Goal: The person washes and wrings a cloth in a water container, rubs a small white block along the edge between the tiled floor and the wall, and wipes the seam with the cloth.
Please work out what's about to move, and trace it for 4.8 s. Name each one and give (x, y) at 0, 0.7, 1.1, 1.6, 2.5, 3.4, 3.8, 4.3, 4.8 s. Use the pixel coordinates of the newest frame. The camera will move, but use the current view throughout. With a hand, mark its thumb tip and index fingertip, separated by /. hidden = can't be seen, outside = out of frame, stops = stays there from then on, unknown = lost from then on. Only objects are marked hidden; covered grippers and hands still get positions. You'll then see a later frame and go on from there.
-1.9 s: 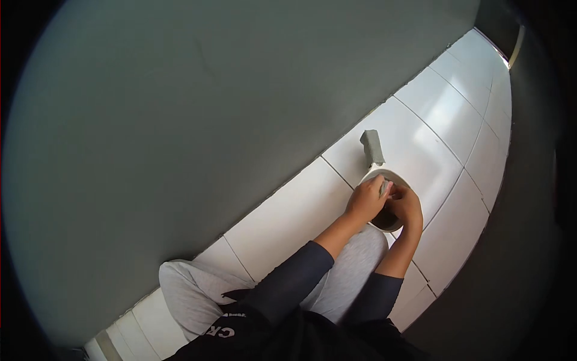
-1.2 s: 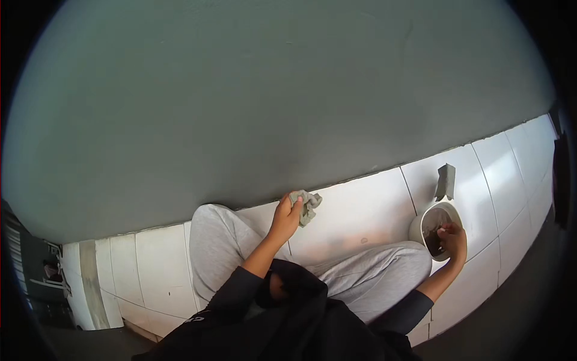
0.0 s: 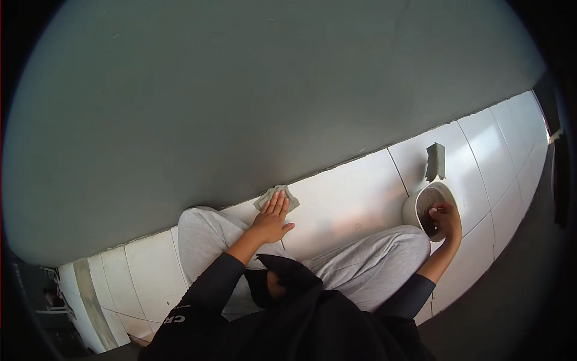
grey-green cloth: (277, 199) (261, 204) (285, 217) (355, 219) (396, 154) (346, 171) (308, 186) (268, 202) (301, 198)
left hand: (293, 223)/(283, 198) (288, 222)/(269, 199) (285, 237)/(293, 217) (342, 242)/(362, 233) (409, 174)/(404, 153) (358, 192)/(354, 170) (324, 208)/(317, 183) (286, 221)/(272, 198) (304, 228)/(312, 202)

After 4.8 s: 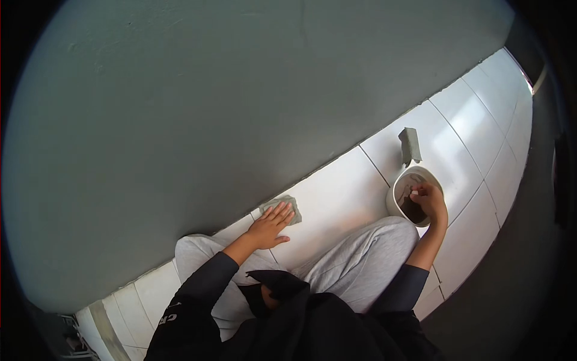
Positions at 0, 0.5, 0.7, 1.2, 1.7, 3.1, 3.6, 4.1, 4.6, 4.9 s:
grey-green cloth: (281, 210) (359, 165) (338, 178) (282, 210) (271, 225) (226, 231) (236, 224) (234, 226) stops
small white block: (415, 192) (414, 192) (414, 191) (415, 190) (439, 180) (283, 210) (282, 210) (295, 195) (269, 218) (278, 205)
left hand: (289, 239)/(293, 212) (368, 191)/(371, 168) unknown
right hand: (411, 198)/(415, 191) (411, 197)/(414, 190) (411, 197)/(414, 190) (412, 196)/(414, 189) (429, 182)/(437, 171) (282, 214)/(282, 207) (286, 211)/(285, 208) (290, 202)/(290, 200) (271, 222)/(269, 219) (278, 209)/(277, 207)

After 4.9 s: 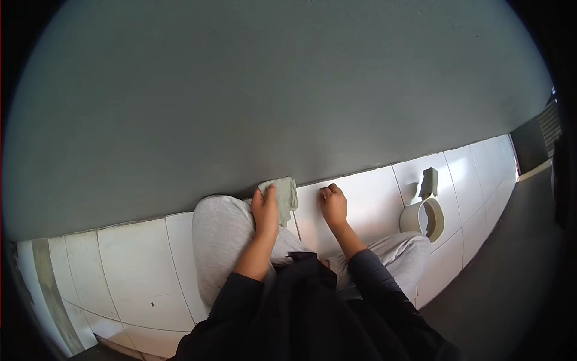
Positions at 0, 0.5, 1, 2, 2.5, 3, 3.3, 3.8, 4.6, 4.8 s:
small white block: (322, 191) (309, 198) (314, 195) (304, 203) (308, 195) (300, 198) (298, 209) (296, 199) (298, 212) hidden
right hand: (321, 195)/(321, 193) (312, 202)/(312, 200) (315, 199)/(314, 197) (310, 206)/(308, 203) (309, 199)/(309, 196) (301, 203)/(301, 200) (301, 213)/(300, 210) (297, 204)/(296, 204) (301, 216)/(301, 214) (294, 198)/(294, 196)

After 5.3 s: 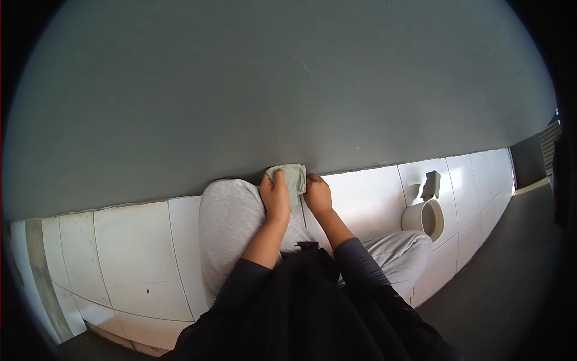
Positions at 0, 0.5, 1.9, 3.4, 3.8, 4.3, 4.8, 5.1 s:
small white block: hidden hidden (347, 184) (345, 178) (310, 185) (308, 183) (307, 185) (306, 203)
right hand: (304, 188)/(305, 184) (301, 187)/(302, 183) (345, 187)/(345, 185) (344, 181)/(344, 179) (313, 188)/(312, 186) (310, 188)/(310, 185) (307, 191)/(307, 188) (309, 205)/(310, 204)

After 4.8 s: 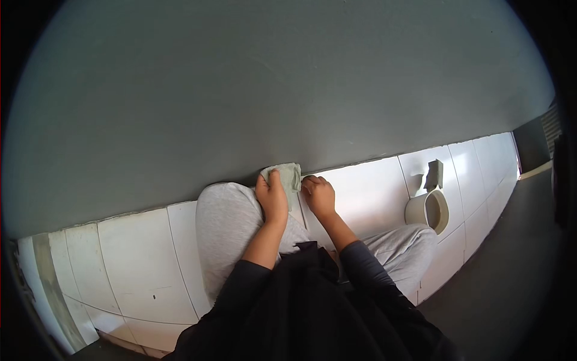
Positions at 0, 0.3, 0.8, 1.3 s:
small white block: (304, 183) (304, 201) (305, 208) (319, 188)
right hand: (304, 189)/(303, 186) (307, 203)/(308, 202) (307, 210)/(307, 210) (320, 193)/(320, 192)

